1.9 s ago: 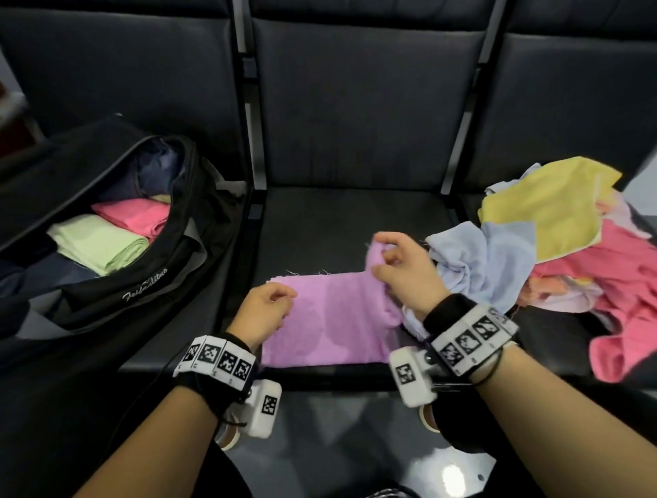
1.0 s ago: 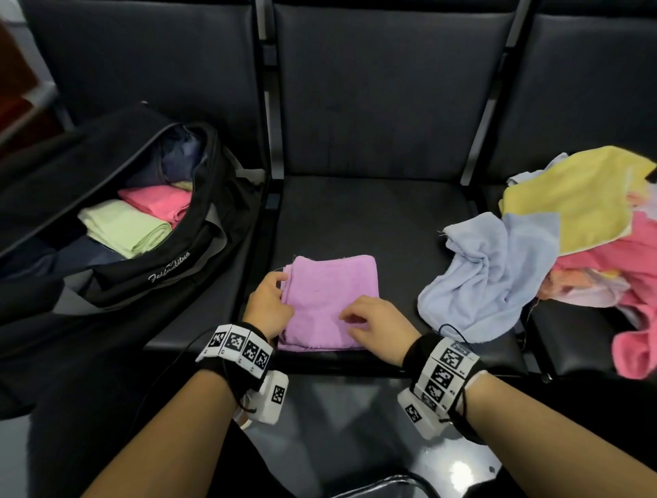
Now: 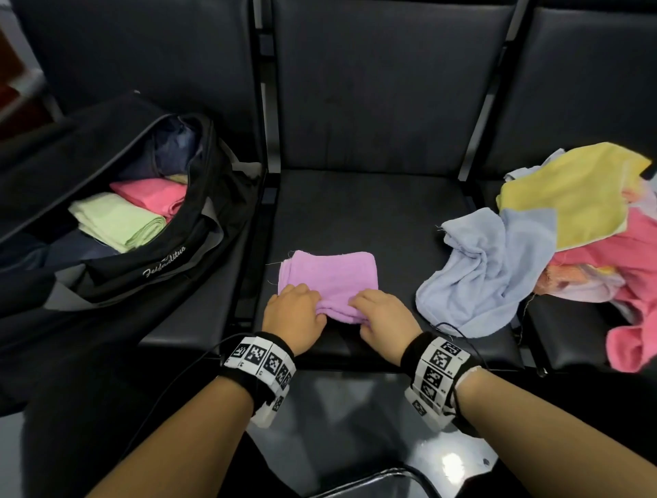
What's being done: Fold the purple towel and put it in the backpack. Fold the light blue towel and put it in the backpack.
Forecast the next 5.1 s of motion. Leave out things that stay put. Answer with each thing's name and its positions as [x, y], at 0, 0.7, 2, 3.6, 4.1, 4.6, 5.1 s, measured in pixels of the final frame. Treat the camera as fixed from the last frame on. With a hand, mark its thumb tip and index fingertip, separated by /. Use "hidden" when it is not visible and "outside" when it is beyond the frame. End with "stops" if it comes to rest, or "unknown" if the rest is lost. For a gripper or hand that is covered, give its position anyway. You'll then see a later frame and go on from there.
purple towel: [330, 284] [353, 300] [336, 307] [84, 253] [76, 245] stops
left hand: [320, 310]/[318, 307] [315, 299]/[312, 299] [347, 307]/[354, 280] [73, 261]/[73, 259] [112, 211]/[108, 192] [403, 266]/[415, 258] [438, 293]/[436, 290]
right hand: [367, 324]/[351, 310] [388, 288]/[389, 276] [328, 280]/[324, 258] [106, 261]/[95, 248] [192, 210]/[177, 199] [474, 277]/[461, 261] [470, 291]/[458, 274]

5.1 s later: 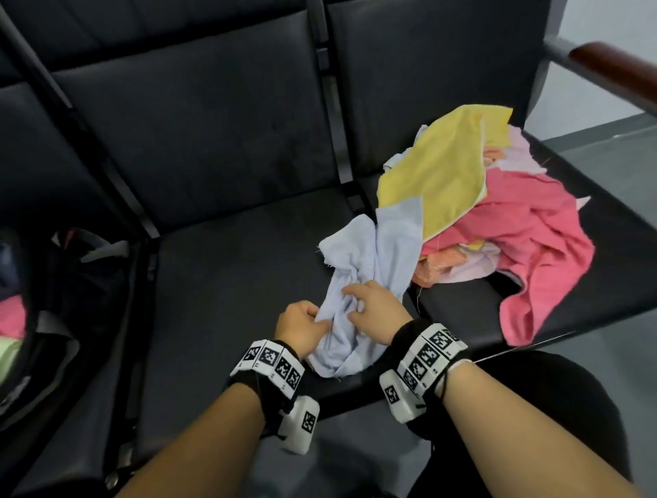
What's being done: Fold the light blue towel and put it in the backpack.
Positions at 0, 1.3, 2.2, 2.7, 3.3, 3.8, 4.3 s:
light blue towel: [366, 282] [176, 372] [115, 363] [180, 392] [181, 376] [147, 373] [161, 426]
left hand: [327, 323]/[324, 320] [103, 348]/[96, 363] outside [106, 354]/[103, 321] [17, 332]/[34, 336] outside [127, 341]/[110, 323]
right hand: [354, 311]/[343, 295] [183, 289]/[145, 300] [275, 273]/[274, 280] [156, 331]/[150, 346] [272, 340]/[265, 348] [250, 306]/[221, 311] [134, 378]/[139, 383]

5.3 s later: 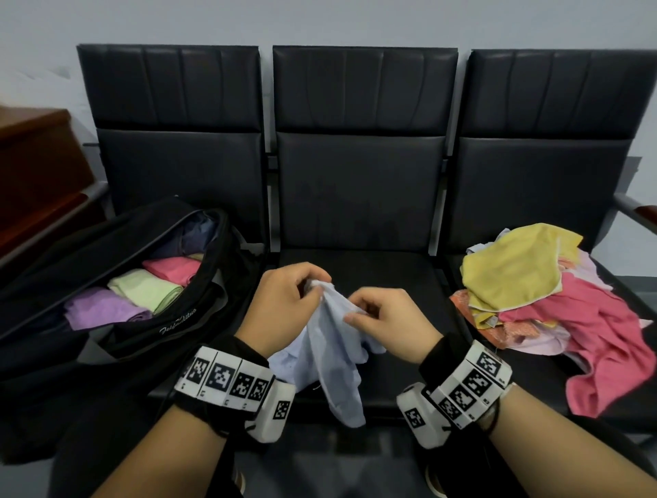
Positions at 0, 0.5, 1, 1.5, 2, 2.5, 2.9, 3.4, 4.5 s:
light blue towel: [326, 344] [311, 316] [314, 299] [324, 300] [326, 306] [345, 263] [350, 273] [341, 360] [343, 354]
left hand: [318, 288]/[333, 284] [248, 237]/[260, 229] [205, 232]/[218, 224] [189, 225]/[199, 218] [180, 228]/[186, 220] [220, 190]/[230, 186] [234, 252]/[244, 250] [247, 337]/[254, 337] [266, 346]/[273, 342]
right hand: [344, 316]/[347, 318] [393, 349]/[402, 343] [432, 251]/[427, 254] [445, 230]/[444, 234] [464, 228]/[461, 219] [469, 181]/[466, 177] [460, 260]/[460, 260] [430, 329]/[429, 328] [410, 354]/[417, 358]

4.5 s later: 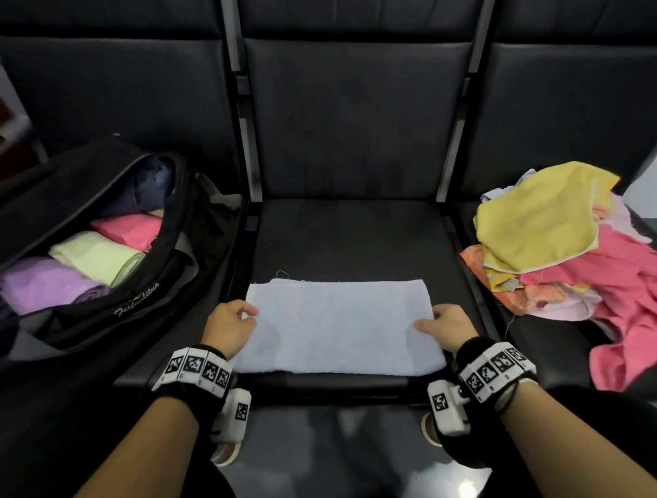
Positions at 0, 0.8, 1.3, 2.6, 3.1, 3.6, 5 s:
light blue towel: [339, 327] [326, 328] [320, 330] [312, 319] [313, 317] [328, 324] [329, 349]
left hand: [250, 321]/[257, 315] [288, 312]/[297, 311] [294, 337]/[293, 310] [302, 358]/[308, 343] [289, 351]/[301, 348] [288, 335]/[288, 330] [289, 336]/[283, 331]
right hand: [416, 324]/[424, 328] [360, 303]/[354, 282] [344, 335]/[336, 319] [345, 352]/[334, 340] [354, 350]/[340, 338] [370, 324]/[364, 317] [358, 337]/[366, 329]

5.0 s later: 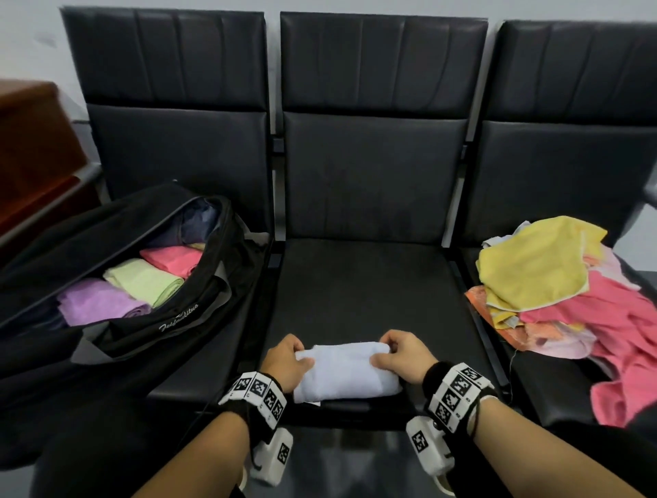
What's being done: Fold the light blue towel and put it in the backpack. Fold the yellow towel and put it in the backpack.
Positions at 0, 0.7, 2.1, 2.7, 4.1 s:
light blue towel: [345, 372] [293, 323] [77, 302] [74, 310] [62, 324]
black backpack: [123, 293] [123, 293] [146, 306] [91, 292] [86, 289]
left hand: [308, 359]/[303, 354] [305, 319]/[306, 300] outside outside [0, 284]/outside
right hand: [372, 361]/[380, 354] [295, 292]/[286, 258] [89, 322]/[90, 299] [73, 309]/[87, 296] [140, 267]/[132, 256]

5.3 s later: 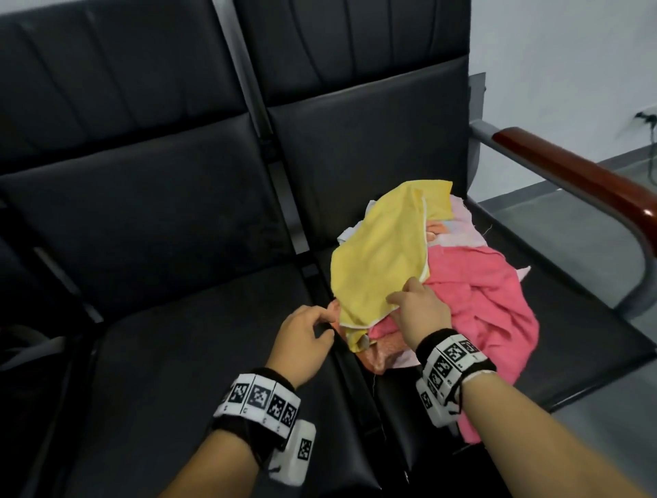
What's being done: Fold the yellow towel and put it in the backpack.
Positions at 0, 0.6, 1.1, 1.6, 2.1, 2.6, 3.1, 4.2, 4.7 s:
yellow towel: [385, 255] [367, 279] outside outside outside outside outside outside outside
left hand: [332, 331]/[342, 321] [296, 355]/[289, 318] [102, 494]/[89, 483] outside outside outside outside outside outside
right hand: [397, 307]/[387, 299] [287, 322]/[281, 332] [59, 445]/[31, 471] [10, 479]/outside [99, 427]/[53, 447] [109, 491]/[94, 469] [152, 400]/[148, 412] [64, 466]/[51, 495] outside

